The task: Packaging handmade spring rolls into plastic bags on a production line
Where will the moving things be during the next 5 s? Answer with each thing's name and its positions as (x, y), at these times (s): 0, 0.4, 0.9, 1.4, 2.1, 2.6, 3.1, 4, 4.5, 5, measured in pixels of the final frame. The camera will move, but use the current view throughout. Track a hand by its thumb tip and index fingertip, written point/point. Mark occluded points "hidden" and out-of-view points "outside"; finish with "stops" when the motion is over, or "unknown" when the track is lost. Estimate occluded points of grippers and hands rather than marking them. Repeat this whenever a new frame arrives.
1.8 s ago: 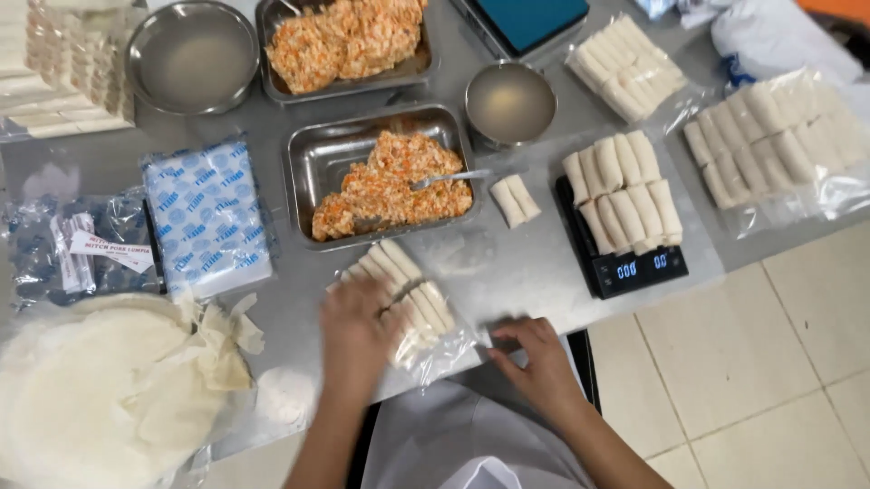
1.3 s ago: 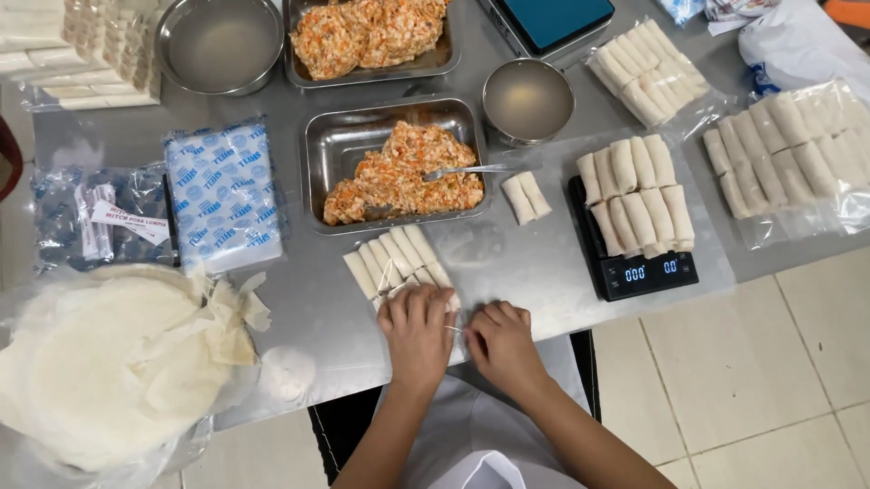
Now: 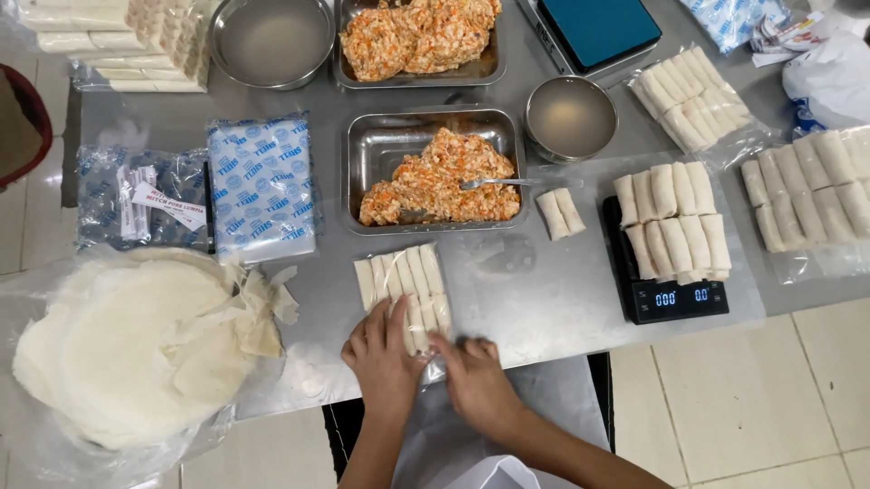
clear bag filled with spring rolls: (404, 302) (396, 313) (441, 338) (713, 89) (700, 95) stops
clear plastic bag: hidden hidden hidden hidden hidden (272, 259) (422, 334) (478, 324) (430, 291) (430, 291)
bunch of six spring rolls: (678, 246) (678, 246) (678, 246) (678, 246) (678, 246) (678, 246) (678, 246) (678, 246) (668, 247) (678, 291)
left hand: (430, 355)/(402, 303) (384, 419)/(386, 410) (464, 404)/(458, 387) (773, 115)/(786, 134) (283, 244)/(299, 236) (310, 261)/(310, 264) (484, 333)/(481, 320) (435, 311)/(424, 280) (660, 253)/(696, 246) (698, 283)/(693, 259)
right hand: (451, 373)/(429, 336) (445, 452)/(426, 424) (500, 429)/(484, 406) (532, 389)/(520, 372) (524, 394)/(512, 382) (505, 412)/(489, 403) (486, 342)/(497, 354) (541, 340)/(507, 315) (699, 243)/(718, 217) (729, 278)/(698, 252)

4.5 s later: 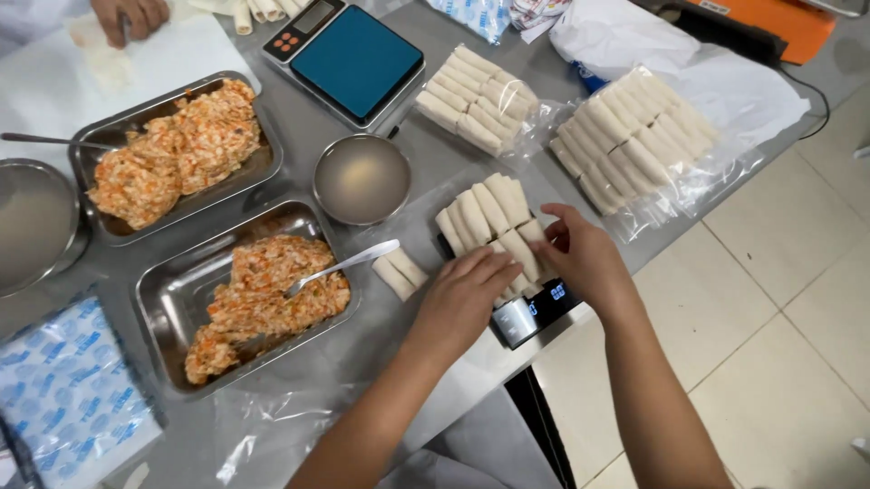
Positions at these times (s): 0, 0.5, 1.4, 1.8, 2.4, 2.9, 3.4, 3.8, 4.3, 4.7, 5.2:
bunch of six spring rolls: (517, 255) (529, 310) (548, 334) (563, 352) (550, 341) (553, 345) (548, 339) (559, 364) (569, 357) (556, 364) (473, 426)
left hand: (492, 287)/(516, 269) (526, 314)/(516, 288) (533, 327)/(539, 307) (519, 275)/(531, 273) (533, 329)/(543, 312) (507, 286)/(519, 271) (518, 343)/(527, 306) (499, 321)/(518, 305) (521, 267)/(544, 258) (509, 324)/(509, 298) outside/(400, 413)
right hand: (532, 249)/(541, 214) (546, 301)/(521, 275) (535, 321)/(520, 292) (554, 333)/(549, 316) (534, 326)/(537, 312) (556, 330)/(543, 310) (545, 330)/(541, 316) (562, 354)/(549, 338) (580, 346)/(573, 332) (564, 361)/(545, 340) (443, 470)/(432, 406)

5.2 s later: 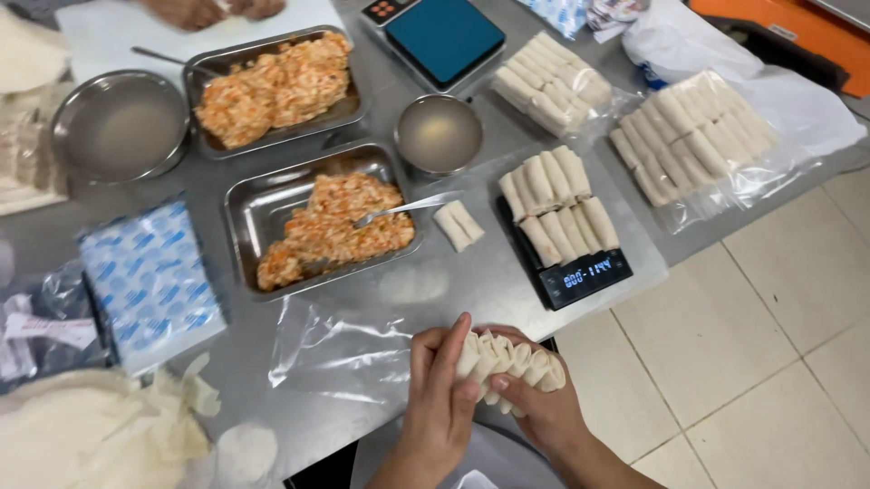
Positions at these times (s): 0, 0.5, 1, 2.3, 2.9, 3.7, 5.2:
clear plastic bag: (343, 350) (343, 350) (343, 350) (330, 368) (321, 358) (308, 379) (383, 352)
bunch of six spring rolls: (510, 367) (399, 354) (480, 314) (425, 430) (407, 457) (381, 374) (396, 361)
left hand: (478, 389)/(463, 319) (390, 404)/(344, 324) (481, 346)/(425, 299) (381, 405)/(370, 415) (363, 392)/(372, 380) (377, 419)/(381, 391) (456, 405)/(462, 366)
right hand: (493, 378)/(483, 331) (423, 384)/(463, 326) (489, 341)/(523, 301) (455, 460)/(426, 383) (439, 480)/(409, 402) (380, 417)/(398, 344) (422, 378)/(423, 333)

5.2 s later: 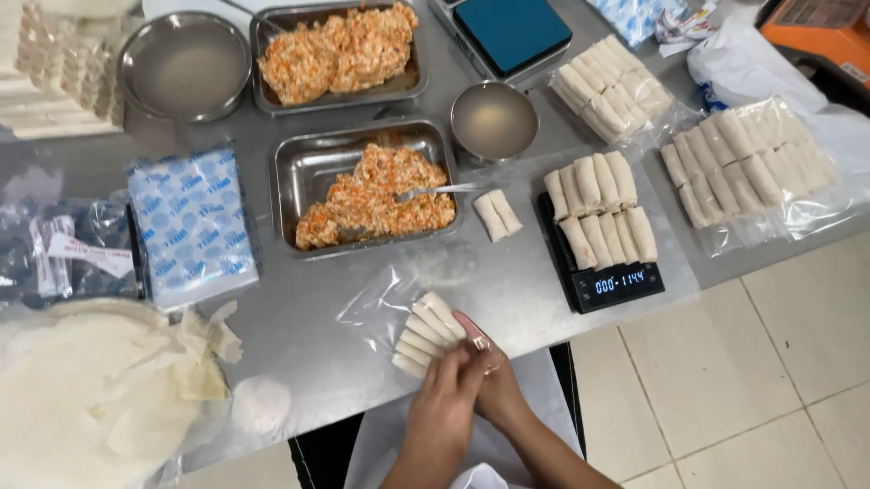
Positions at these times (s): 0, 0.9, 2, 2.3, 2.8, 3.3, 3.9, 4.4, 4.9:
clear plastic bag: (415, 326) (399, 330) (382, 327) stops
bunch of six spring rolls: (427, 337) (379, 310) (357, 313) stops
bunch of six spring rolls: (608, 238) (608, 238) (624, 231) (631, 242) (641, 278) (642, 312) (634, 311) (649, 320) (649, 320)
left hand: (481, 388)/(493, 351) (458, 353)/(469, 334) (583, 240)/(594, 238) (570, 252)/(587, 247) (612, 306)/(617, 270) (589, 245)/(608, 241) (610, 297)/(620, 281) (618, 250)/(627, 240) (640, 281)/(639, 281)
right hand: (449, 357)/(453, 314) (434, 344)/(423, 320) (646, 242)/(661, 211) (650, 271)/(634, 251) (634, 286)/(624, 262) (622, 295)/(613, 286) (615, 302)/(604, 296) (644, 299)/(635, 293) (640, 307)/(625, 293)

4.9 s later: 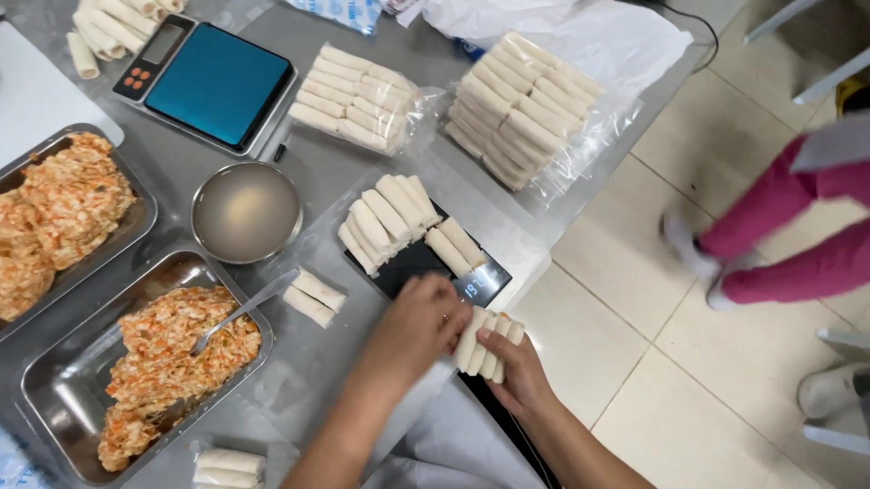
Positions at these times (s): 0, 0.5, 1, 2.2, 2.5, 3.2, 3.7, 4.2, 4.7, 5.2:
clear plastic bag: (258, 473) (258, 473) (258, 473) (258, 473) (258, 473) (258, 473) (291, 482) (314, 479) (315, 482) (277, 468)
bunch of six spring rolls: (228, 470) (228, 470) (228, 470) (228, 470) (228, 470) (228, 470) (228, 470) (258, 480) (277, 480) (236, 445)
bunch of six spring rolls: (488, 344) (495, 333) (497, 335) outside outside (407, 485) outside outside outside outside
left hand: (461, 307)/(466, 302) (429, 300)/(434, 279) (466, 347)/(470, 305) outside/(272, 463) outside outside outside outside outside outside
right hand: (479, 329)/(469, 308) (487, 316)/(474, 300) (485, 328)/(480, 306) outside/(287, 460) outside/(314, 449) outside/(410, 411) outside/(362, 451) outside/(358, 442) outside/(331, 442) outside/(348, 484)

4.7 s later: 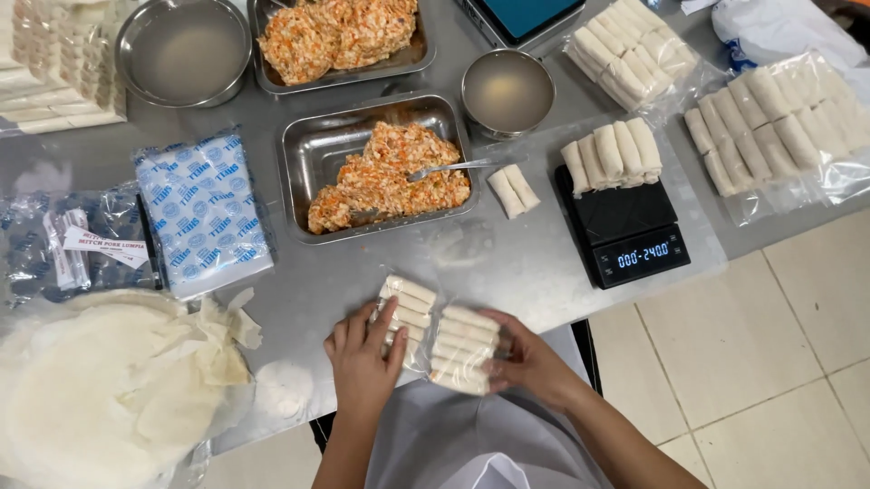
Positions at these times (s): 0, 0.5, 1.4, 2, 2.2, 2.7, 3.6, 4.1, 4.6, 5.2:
clear plastic bag: (435, 337) (415, 308) (399, 301) (398, 294) (398, 297) (379, 319) (387, 312) (386, 308) (403, 301) (399, 308)
bunch of six spring rolls: (404, 319) (392, 272) (387, 266) (388, 263) (388, 267) (384, 285) (379, 280) (378, 277) (389, 274) (387, 273)
bunch of six spring rolls: (464, 350) (419, 320) (406, 318) (402, 312) (401, 318) (371, 340) (390, 332) (394, 328) (410, 320) (409, 325)
left hand: (402, 326)/(392, 299) (383, 290)/(363, 263) (404, 365)/(374, 334) (393, 379)/(387, 351) (403, 380)/(402, 352) (355, 395)/(363, 379) (381, 366)/(380, 357) (430, 351)/(421, 318) (421, 373)/(432, 336) (399, 419)/(417, 408)
right hand: (484, 362)/(481, 306) (478, 353)/(484, 344) (434, 357)/(429, 321) (405, 350)/(388, 307) (405, 349)/(388, 306) (458, 362)/(444, 342) (410, 399)/(442, 376) (432, 362)/(448, 365) (469, 393)/(489, 395) (420, 345)/(393, 380)

